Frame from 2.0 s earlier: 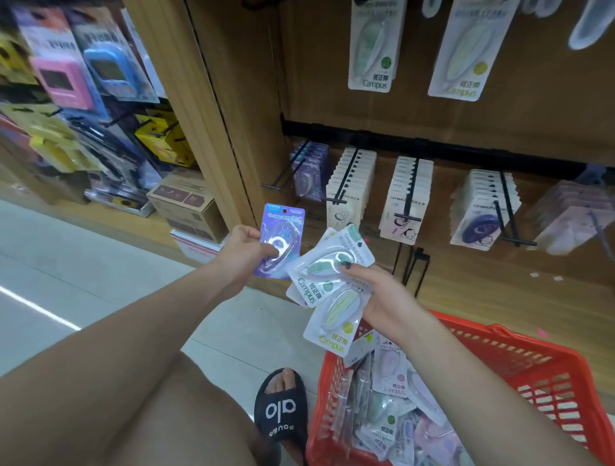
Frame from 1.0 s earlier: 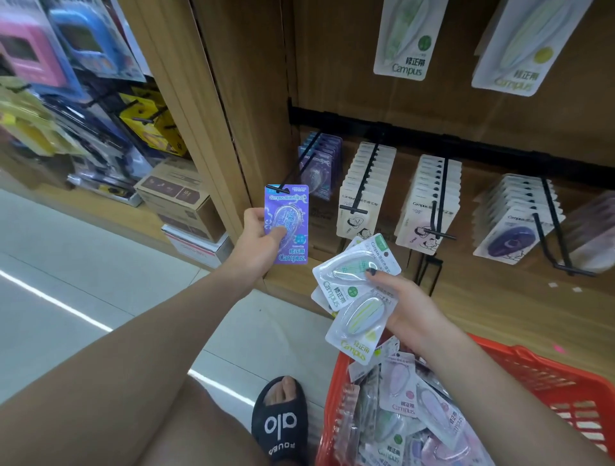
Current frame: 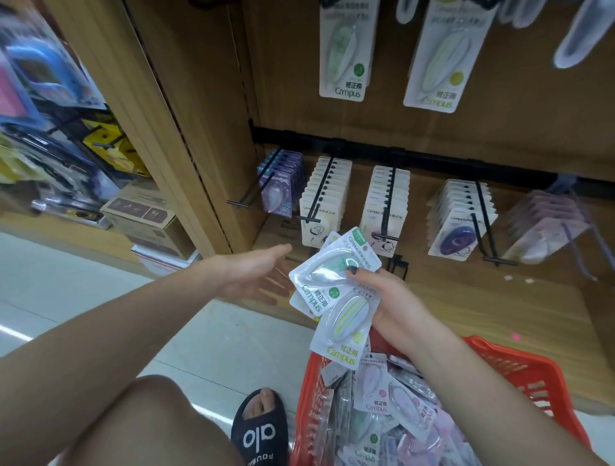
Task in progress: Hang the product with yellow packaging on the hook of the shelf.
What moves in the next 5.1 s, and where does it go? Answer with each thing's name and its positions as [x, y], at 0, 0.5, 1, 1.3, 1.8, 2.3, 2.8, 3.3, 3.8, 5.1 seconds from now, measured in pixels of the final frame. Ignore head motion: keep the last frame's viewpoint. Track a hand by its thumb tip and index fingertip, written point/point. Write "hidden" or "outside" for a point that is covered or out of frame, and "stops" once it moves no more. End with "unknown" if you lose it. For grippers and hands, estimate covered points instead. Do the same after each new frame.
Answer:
yellow Campus correction tape pack: [346, 324] [390, 346] [470, 325] [500, 276] [476, 99] [471, 79] [454, 49] outside stops
green Campus correction tape pack: [333, 270] [363, 273] [375, 278] [366, 238] [362, 167] [357, 158] [348, 146] [343, 135] [313, 96] [309, 90]
yellow Campus correction tape pack: [302, 303] [338, 310] [384, 319] hidden hidden hidden [377, 162] [385, 152] [445, 114] [443, 116]
left hand: [291, 246]/[298, 276] [369, 285]/[375, 272] [383, 280]/[383, 265] [373, 242]/[371, 228] [376, 173]/[358, 167] [362, 160]/[357, 152] [351, 147]/[348, 139] [346, 135]/[341, 124] [316, 102]/[314, 96] [302, 83]/[306, 91]
right hand: [344, 273]/[339, 266] [382, 292]/[368, 281] [449, 280]/[435, 279] [479, 240]/[450, 235] [456, 115]/[476, 73] [465, 67]/[473, 56] [446, 38]/[455, 81] [377, 142]/[366, 140] [456, 131]/[450, 115] [442, 160]/[438, 137]

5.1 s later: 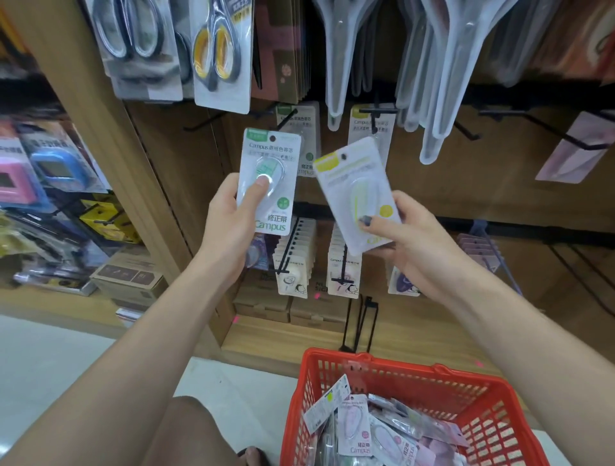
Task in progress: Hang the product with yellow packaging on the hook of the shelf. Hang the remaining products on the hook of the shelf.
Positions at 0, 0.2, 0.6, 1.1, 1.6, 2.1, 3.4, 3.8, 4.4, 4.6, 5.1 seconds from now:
green Campus correction tape pack: [268, 182] [267, 181] [266, 168] [273, 171] [281, 164] [291, 151] hidden hidden hidden hidden hidden
yellow Campus correction tape pack: [357, 195] [370, 176] [366, 175] [368, 177] [368, 173] [372, 153] hidden hidden hidden hidden hidden
purple correction tape pack: hidden hidden hidden hidden hidden hidden hidden [354, 411] [350, 418] [352, 425] [361, 440]
pink Campus correction tape pack: [392, 445] [392, 445] [392, 445] [392, 445] [392, 445] [392, 445] [392, 445] [392, 445] [393, 442] [393, 438] [397, 429]
pink Campus correction tape pack: [354, 425] [354, 425] [354, 425] [354, 425] [354, 425] [354, 425] [354, 425] [354, 425] [351, 416] [351, 414] [349, 407]
left hand: [263, 179]/[267, 182] [262, 176]/[265, 181] [259, 163]/[265, 168] [269, 161]/[272, 169] [279, 161]/[281, 163] [289, 150]/[287, 155] [338, 418]/[321, 398] [342, 417]/[345, 415] [354, 434]/[329, 410] [367, 445]/[336, 420] [361, 463]/[345, 432]
right hand: [360, 224]/[359, 207] [366, 196]/[364, 184] [359, 187]/[356, 181] [358, 191]/[359, 192] [361, 183]/[357, 178] [360, 165]/[366, 167] outside/[438, 461] outside/[425, 465] [397, 449]/[414, 452] [400, 446]/[407, 446] [381, 434]/[407, 435]

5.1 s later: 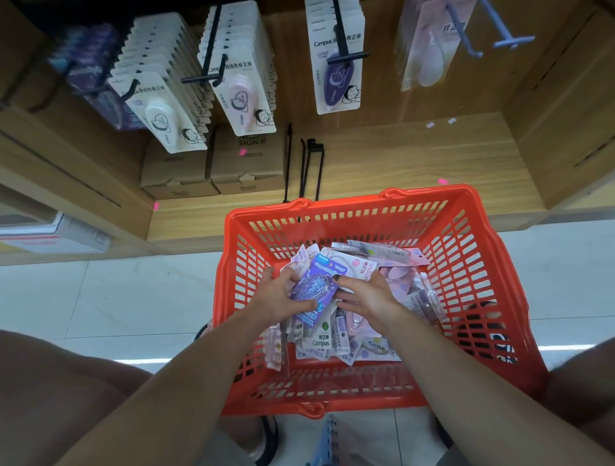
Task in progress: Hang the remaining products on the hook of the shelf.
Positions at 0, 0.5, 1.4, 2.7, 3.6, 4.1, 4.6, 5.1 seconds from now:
purple correction tape pack: [316, 287] [312, 281] [318, 283] [352, 274] [241, 228] [65, 203] [60, 166] [54, 152]
pink Campus correction tape pack: [351, 268] [351, 273] [344, 261] hidden hidden [30, 173] outside outside
pink Campus correction tape pack: [300, 261] [300, 257] [304, 264] [315, 222] [166, 124] outside outside outside
white and lavender Campus correction tape pack: hidden hidden hidden [309, 276] [170, 218] outside outside outside
left hand: [316, 307]/[299, 284] [325, 297]/[295, 272] [294, 267]/[300, 272] [322, 236]/[320, 238] [177, 139]/[188, 138] outside outside outside
right hand: [332, 278]/[364, 270] [346, 288]/[360, 266] [309, 279]/[330, 270] [339, 266]/[334, 253] [251, 224]/[232, 187] [76, 204]/[68, 171] [65, 169]/[63, 140] [45, 158]/[53, 135]

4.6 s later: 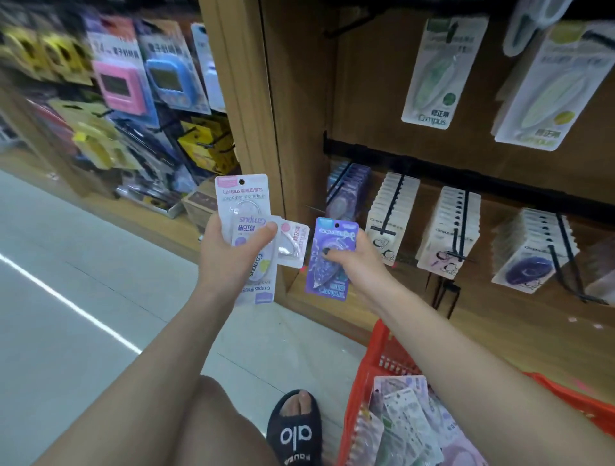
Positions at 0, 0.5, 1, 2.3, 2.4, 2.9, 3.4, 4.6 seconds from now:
purple correction tape pack: [332, 258] [318, 239] [337, 207] [354, 202] stops
pink Campus correction tape pack: [289, 242] [293, 241] [302, 238] [373, 250] [366, 242] [358, 224] [431, 222] [518, 245]
pink Campus correction tape pack: [243, 209] [252, 207] [263, 202] [319, 192] [310, 185] [306, 184] [383, 198] [466, 213]
white and lavender Campus correction tape pack: [254, 263] [261, 259] [272, 254] [324, 258] [319, 252] [316, 250] [379, 268] [491, 298]
left hand: [271, 221]/[247, 213] [279, 219]/[255, 214] [287, 215]/[263, 211] [339, 211]/[321, 204] [331, 206]/[312, 200] [324, 202]/[310, 196] [401, 221]/[391, 212] [507, 254]/[471, 223]
right hand: [326, 256]/[332, 237] [306, 237]/[316, 224] [327, 203]/[331, 221] [368, 275]/[364, 245] [366, 268]/[360, 238] [357, 248]/[349, 221] [431, 233]/[423, 213] [499, 275]/[506, 242]

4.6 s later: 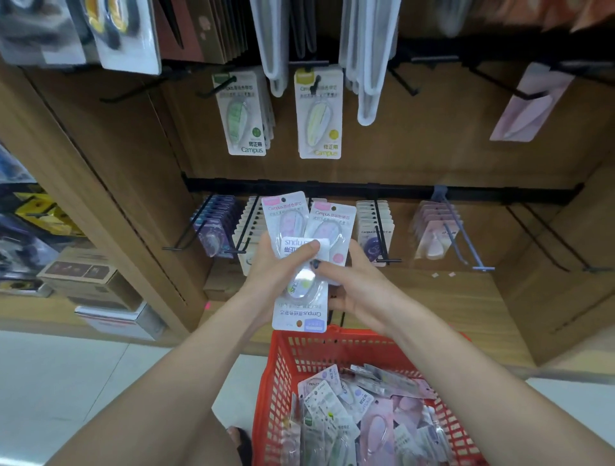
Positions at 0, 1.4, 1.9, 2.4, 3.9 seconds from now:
pink Campus correction tape pack: [330, 235] [358, 207] [342, 199] [342, 197] [89, 149]
pink Campus correction tape pack: [286, 221] [312, 193] [295, 177] [295, 175] [53, 197]
white and lavender Campus correction tape pack: [302, 285] [379, 255] [420, 165] [402, 140] [372, 118]
left hand: [319, 246]/[299, 227] [338, 216]/[316, 202] [323, 199]/[296, 185] [324, 195]/[299, 182] [92, 201]/[79, 201]
right hand: [310, 265]/[317, 236] [388, 273]/[409, 234] [414, 193]/[419, 178] [393, 159]/[401, 151] [150, 167]/[147, 159]

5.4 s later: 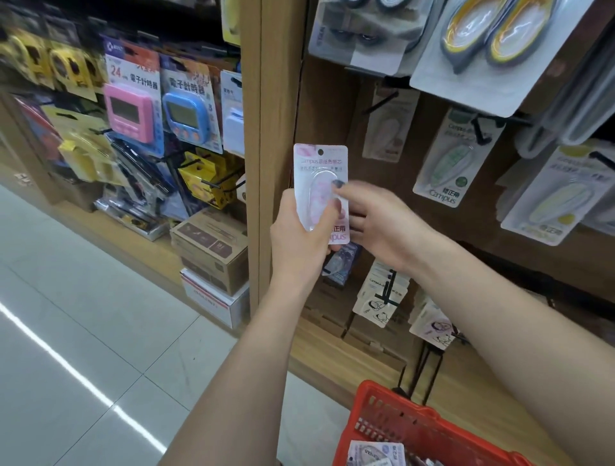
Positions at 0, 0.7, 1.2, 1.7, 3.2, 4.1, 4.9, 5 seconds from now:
pink Campus correction tape pack: [322, 194] [351, 161] [382, 128] [377, 141] stops
left hand: [333, 198]/[315, 193] [276, 160]/[249, 124] [278, 160]/[252, 125] [285, 194]/[261, 162] outside outside outside outside
right hand: [335, 188]/[323, 191] [357, 157]/[358, 155] [378, 124]/[385, 143] [368, 188]/[381, 191] outside outside outside outside

